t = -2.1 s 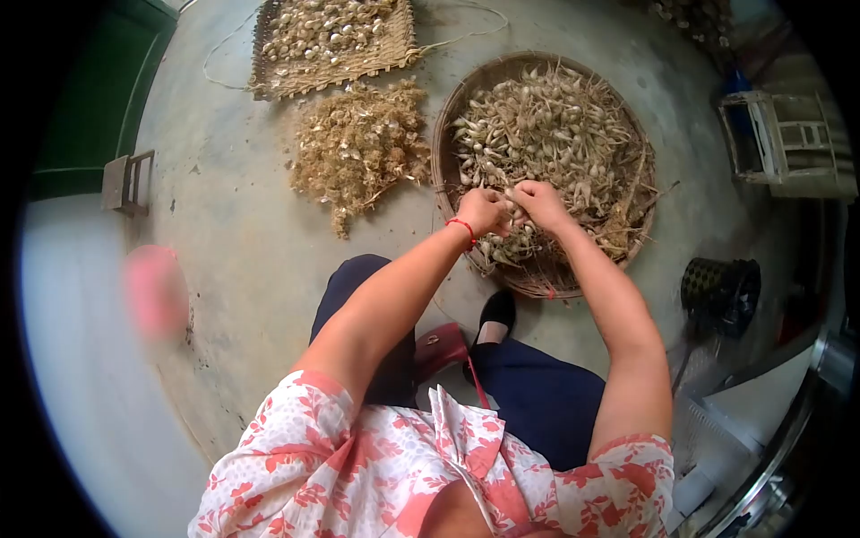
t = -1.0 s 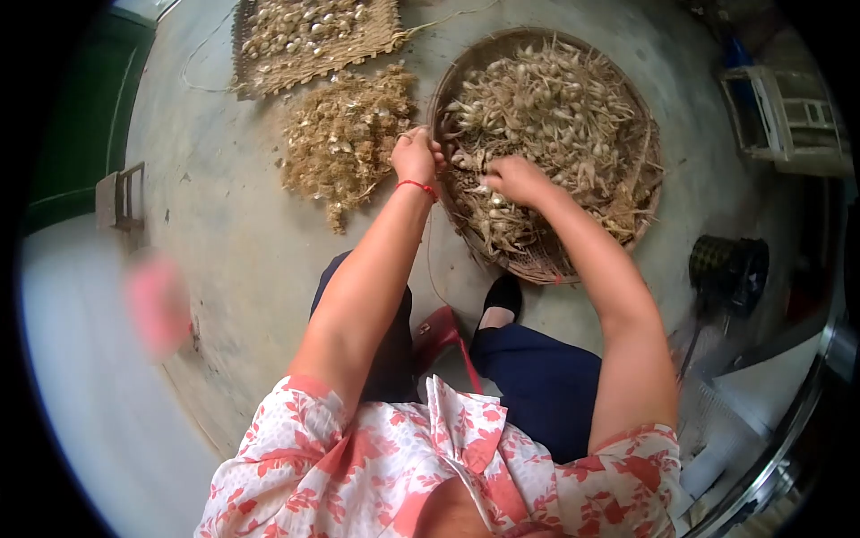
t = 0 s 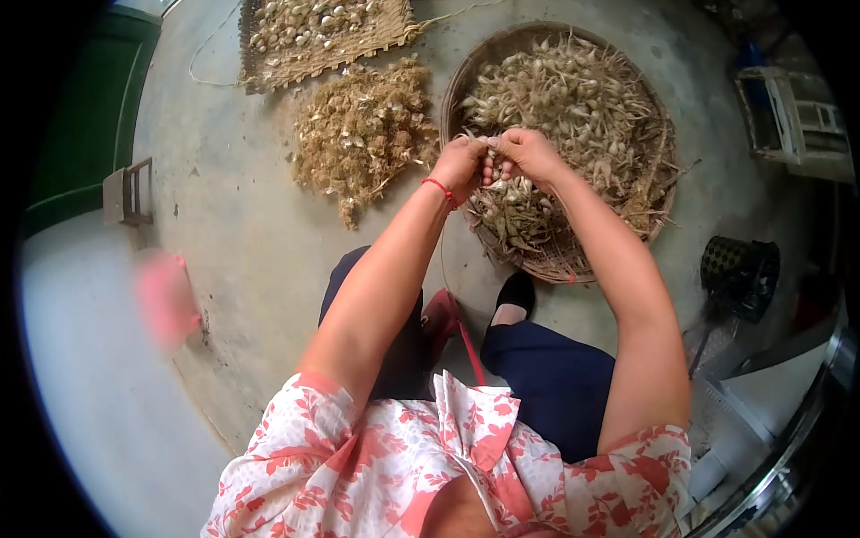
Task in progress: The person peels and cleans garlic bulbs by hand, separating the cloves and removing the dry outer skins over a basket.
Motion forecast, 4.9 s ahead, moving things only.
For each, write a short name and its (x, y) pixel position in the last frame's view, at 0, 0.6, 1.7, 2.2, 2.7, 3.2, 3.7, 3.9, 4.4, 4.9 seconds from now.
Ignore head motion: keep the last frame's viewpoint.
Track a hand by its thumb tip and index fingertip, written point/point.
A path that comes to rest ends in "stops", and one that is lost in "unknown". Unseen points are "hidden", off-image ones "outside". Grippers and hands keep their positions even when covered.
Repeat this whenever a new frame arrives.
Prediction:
garlic bulb with dry skin: (490, 143) (471, 168) hidden hidden hidden hidden hidden hidden hidden hidden
garlic bulb with dry skin: hidden hidden (526, 170) (535, 187) (491, 158) (532, 165) (533, 170) (534, 172) (534, 177) (523, 183)
left hand: (483, 135)/(485, 147) (443, 138)/(444, 132) (479, 173)/(480, 173) (524, 203)/(519, 185) (479, 165)/(471, 161) (523, 159)/(524, 169) (492, 165)/(491, 163) (490, 170)/(488, 165) (531, 176)/(525, 189) (504, 170)/(504, 175)
right hand: (488, 137)/(492, 150) (479, 172)/(483, 162) (519, 176)/(510, 161) (538, 184)/(537, 191) (503, 161)/(510, 162) (543, 165)/(540, 174) (543, 177)/(544, 180) (536, 186)/(534, 184) (541, 172)/(543, 182) (532, 205)/(536, 188)

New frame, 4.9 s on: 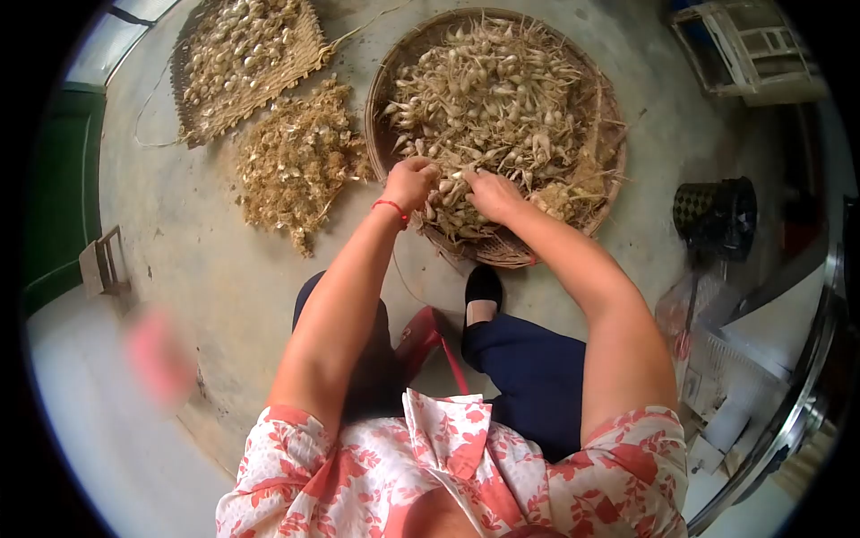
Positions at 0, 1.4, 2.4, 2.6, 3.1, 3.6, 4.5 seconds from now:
garlic bulb with dry skin: hidden (471, 150) (492, 181) (491, 180) (481, 171) (466, 166) hidden
left hand: (433, 166)/(436, 171) (469, 154)/(465, 157) (442, 179)/(432, 172) (442, 153)/(438, 153) (477, 174)/(468, 185) (468, 165)/(465, 170) (442, 186)/(432, 183)
right hand: (474, 195)/(476, 177) (478, 158)/(465, 134) (490, 184)/(496, 170) (491, 183)/(493, 169) (488, 179)/(492, 176) (467, 166)/(473, 179) (492, 169)/(497, 170)

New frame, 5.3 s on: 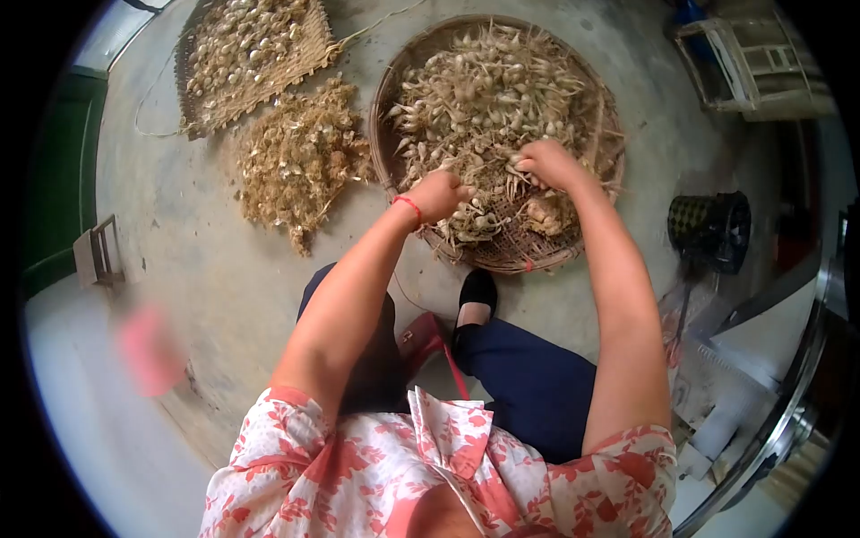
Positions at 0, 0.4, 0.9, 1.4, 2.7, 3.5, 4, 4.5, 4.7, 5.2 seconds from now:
garlic bulb with dry skin: (519, 163) (513, 157) (486, 167) (465, 163) (467, 163) (460, 173) (455, 177) (492, 185) (463, 167) hidden
left hand: (470, 186)/(454, 193) (457, 179)/(447, 159) (468, 168)/(466, 178) (463, 173)/(454, 183) (460, 159)/(463, 176) (449, 171)/(449, 182) (451, 176)/(447, 183) (446, 203)/(440, 197) (460, 177)/(457, 179) (433, 202)/(421, 205)
right hand: (516, 165)/(520, 169) (511, 159)/(511, 164) (489, 174)/(486, 175) (465, 168)/(462, 173) (468, 176)/(461, 160) (477, 176)/(472, 163) (457, 193)/(456, 182) (474, 164)/(474, 171) (464, 159)/(450, 151) (459, 196)/(436, 173)

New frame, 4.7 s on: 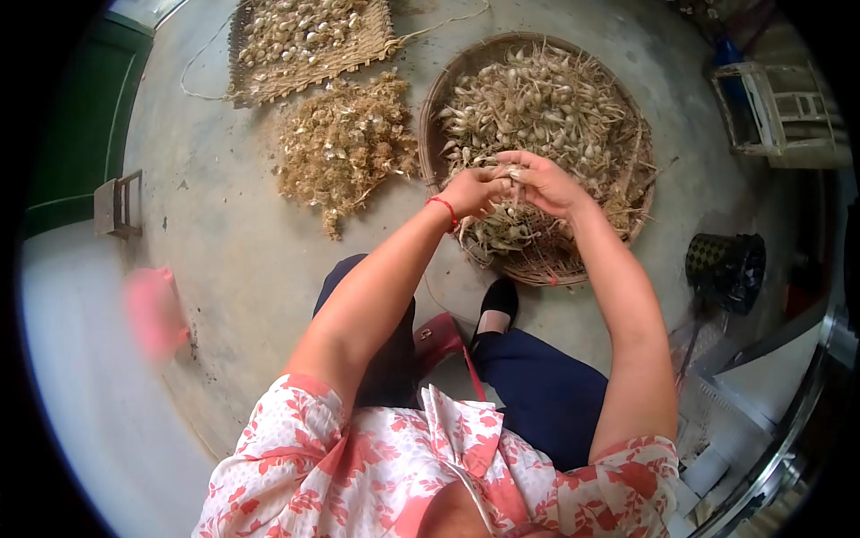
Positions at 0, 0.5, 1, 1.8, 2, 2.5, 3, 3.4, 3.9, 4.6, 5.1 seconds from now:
cluster of garlic with dry stems: hidden hidden hidden (500, 161) (498, 163) (520, 174) (501, 162) (505, 176) hidden hidden hidden
small garlic bulb: hidden hidden hidden hidden hidden hidden hidden hidden hidden (491, 184) (450, 148)
left hand: (505, 184)/(499, 185) (474, 204)/(460, 206) (483, 185)/(475, 178) (486, 144)/(483, 150) (493, 157)/(490, 155) (492, 179)/(485, 180) (493, 163)/(484, 161) (502, 179)/(497, 174) (490, 200)/(493, 184) (481, 152)/(486, 163) (454, 145)/(453, 164)
right hand: (510, 167)/(497, 158) (498, 203)/(480, 177) (553, 191)/(559, 180) (513, 142)/(495, 147) (503, 145)/(495, 156) (523, 143)/(512, 152) (499, 147)/(491, 162) (508, 157)/(501, 167) (537, 146)/(546, 153) (501, 184)/(502, 183) (478, 181)/(486, 173)

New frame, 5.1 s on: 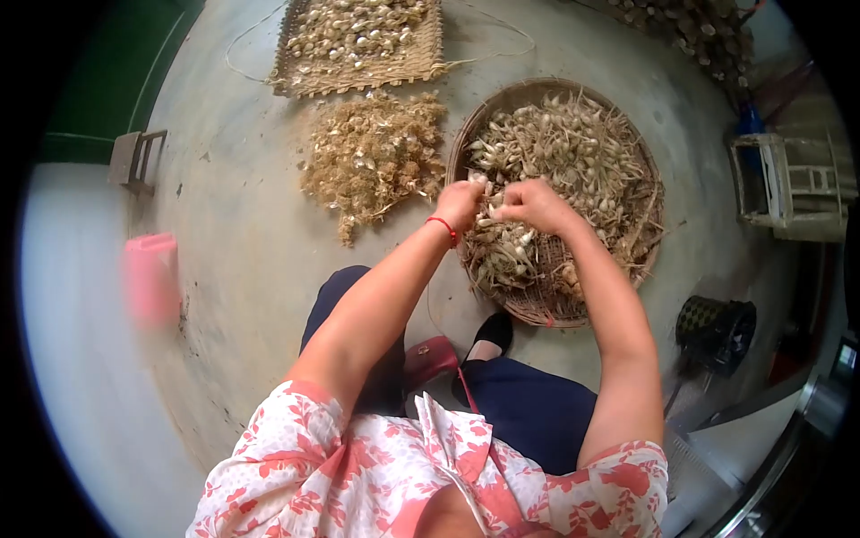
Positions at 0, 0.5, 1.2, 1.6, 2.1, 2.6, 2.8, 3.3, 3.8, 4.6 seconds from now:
small garlic bulb: (478, 182) (485, 191) (498, 189) (493, 188) hidden hidden hidden hidden hidden hidden
left hand: (482, 180)/(479, 198) (490, 191)/(487, 196) (496, 176)/(507, 193) (492, 178)/(491, 202) (480, 192)/(488, 196) (508, 203)/(504, 213) (481, 186)/(487, 190) (498, 200)/(492, 210) (489, 185)/(488, 189) (491, 235)/(486, 219)
right hand: (498, 218)/(507, 211) (513, 183)/(518, 183) (546, 189)/(530, 197) (513, 186)/(510, 188) (526, 212)/(518, 200) (524, 198)/(525, 193) (521, 218)/(528, 229) (525, 227)/(536, 229) (510, 180)/(512, 187) (486, 203)/(487, 183)

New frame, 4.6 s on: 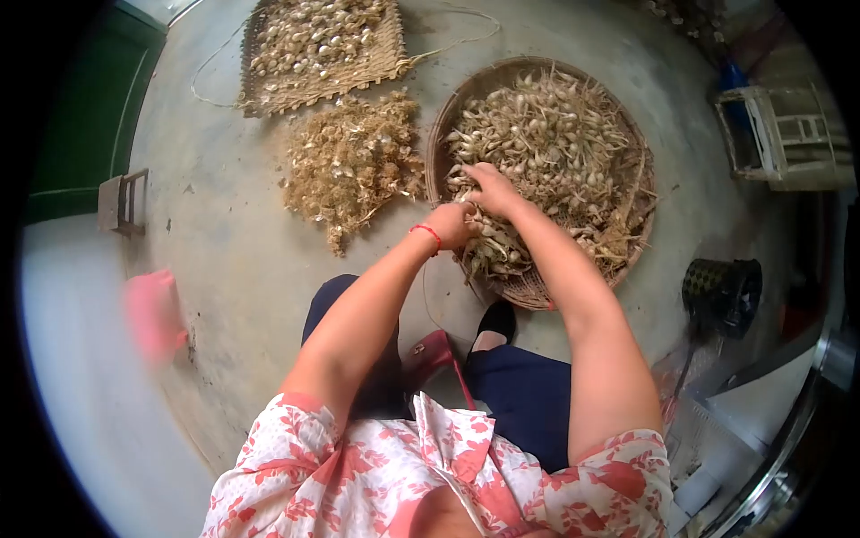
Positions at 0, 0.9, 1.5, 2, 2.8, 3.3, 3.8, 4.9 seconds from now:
garlic bulb with dry skin: hidden (474, 177) (533, 204) (495, 211) (472, 190) (460, 198) (482, 174) hidden
left hand: (478, 226)/(472, 210) (468, 188)/(466, 186) (519, 196)/(522, 191) (499, 212)/(492, 217) (467, 180)/(467, 191) (467, 198)/(461, 194) (474, 160)/(477, 168) (461, 184)/(445, 173)
right hand: (469, 194)/(468, 173) (487, 185)/(480, 172) (543, 191)/(534, 183) (538, 206)/(535, 193) (475, 188)/(478, 189) (484, 144)/(488, 131) (487, 172)/(493, 172) (478, 152)/(474, 152)

